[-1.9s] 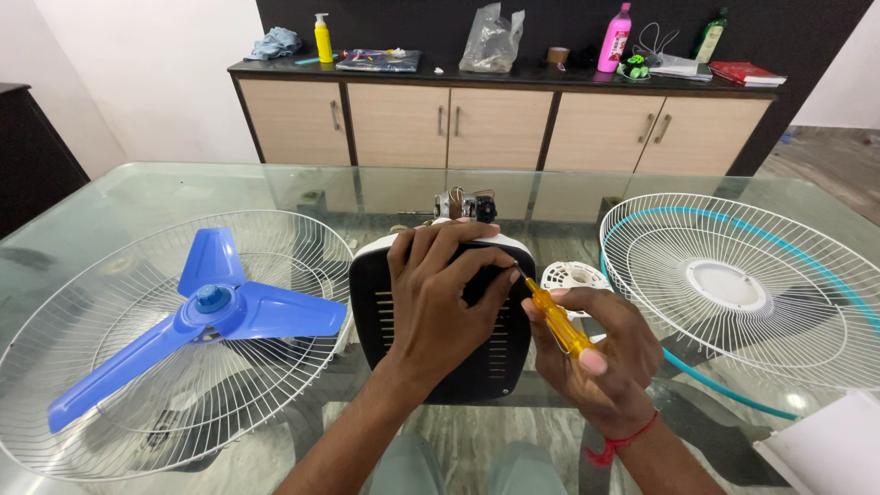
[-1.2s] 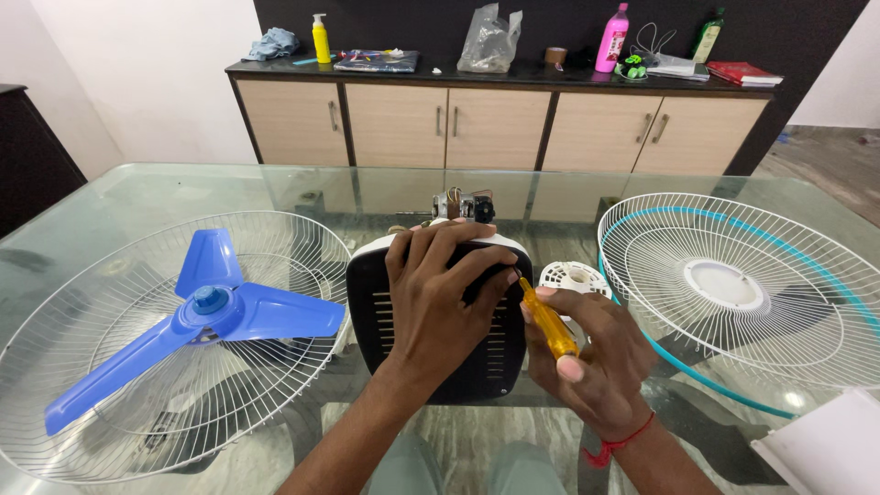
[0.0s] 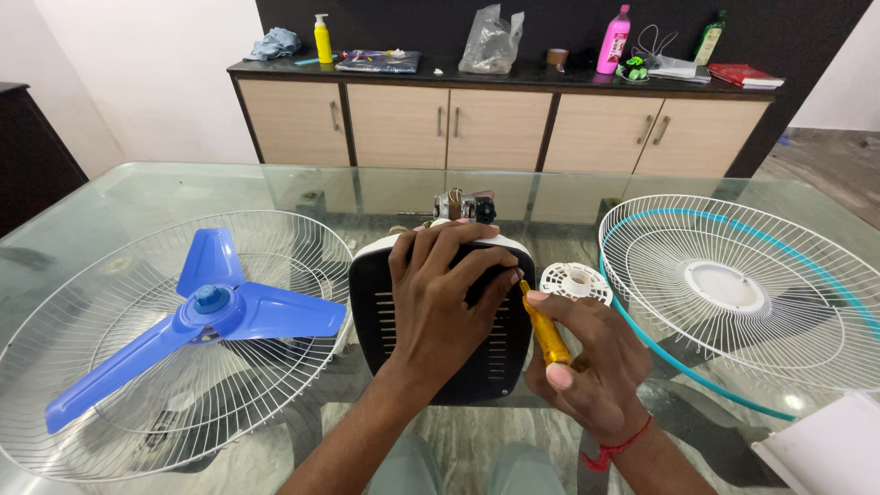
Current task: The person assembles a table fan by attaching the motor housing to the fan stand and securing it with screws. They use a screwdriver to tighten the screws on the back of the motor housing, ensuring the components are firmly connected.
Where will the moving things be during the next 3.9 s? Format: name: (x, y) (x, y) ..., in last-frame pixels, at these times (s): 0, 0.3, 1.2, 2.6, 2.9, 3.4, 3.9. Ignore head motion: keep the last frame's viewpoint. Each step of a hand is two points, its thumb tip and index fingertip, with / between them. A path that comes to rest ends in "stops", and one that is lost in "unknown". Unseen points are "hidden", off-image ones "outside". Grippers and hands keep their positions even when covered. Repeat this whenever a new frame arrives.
yellow-handled screwdriver: (543, 326) (548, 318) (546, 319) (639, 283) (573, 291) (556, 295) (550, 288)
left hand: (515, 276)/(506, 261) (514, 274)/(506, 262) (508, 272)/(500, 265) (518, 274)/(505, 250) (521, 283)/(506, 246) (518, 292)/(506, 245) (521, 296)/(508, 246)
right hand: (529, 327)/(546, 354) (524, 315)/(557, 346) (531, 318)/(569, 338) (603, 283)/(629, 244) (559, 289)/(545, 270) (520, 278)/(531, 264) (522, 279)/(534, 267)

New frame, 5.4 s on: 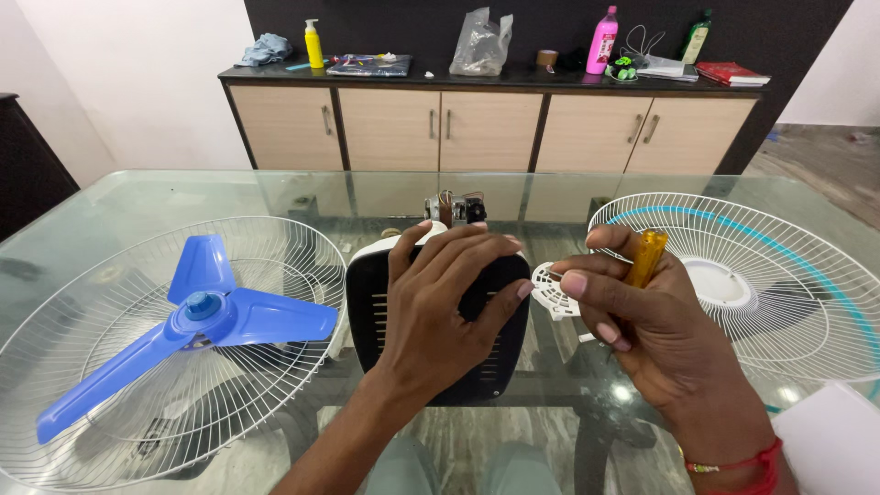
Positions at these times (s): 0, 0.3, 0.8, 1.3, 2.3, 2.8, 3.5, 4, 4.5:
yellow-handled screwdriver: (642, 265) (636, 276) (653, 264) (645, 270) (621, 316) (619, 322) (622, 322) (623, 276) (647, 228)
left hand: (527, 288)/(511, 244) (539, 302)/(536, 284) (500, 297)/(494, 237) (498, 297)/(487, 236) (499, 299)/(489, 238) (500, 299)/(490, 238) (501, 299)/(490, 239) (501, 298)/(488, 236) (457, 303)/(427, 213)
right hand: (580, 280)/(589, 245) (567, 298)/(590, 274) (612, 272)/(622, 283) (609, 291)/(619, 294) (624, 348)/(616, 328) (623, 357)/(618, 337) (621, 356)/(620, 334) (599, 279)/(612, 278) (642, 227)/(651, 221)

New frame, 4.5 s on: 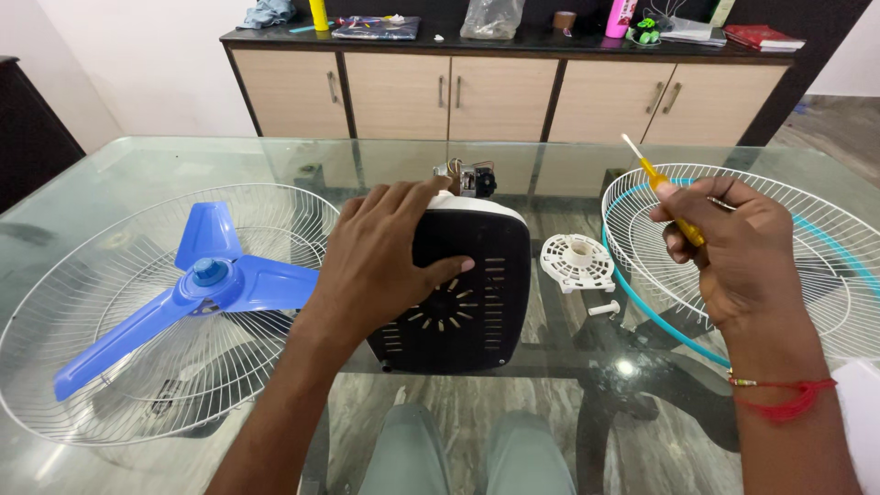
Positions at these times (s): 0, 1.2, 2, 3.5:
yellow-handled screwdriver: (668, 197) (540, 318) (555, 307) (563, 298)
black-bottomed fan stand with motor: (443, 287) (454, 285) (473, 269) (445, 247)
left hand: (469, 271)/(439, 178) (434, 304)/(422, 300) (421, 294)/(438, 298) (393, 294)/(431, 314)
right hand: (664, 196)/(674, 190) (511, 324)/(531, 313) (535, 315)/(554, 294) (536, 312)/(553, 288)

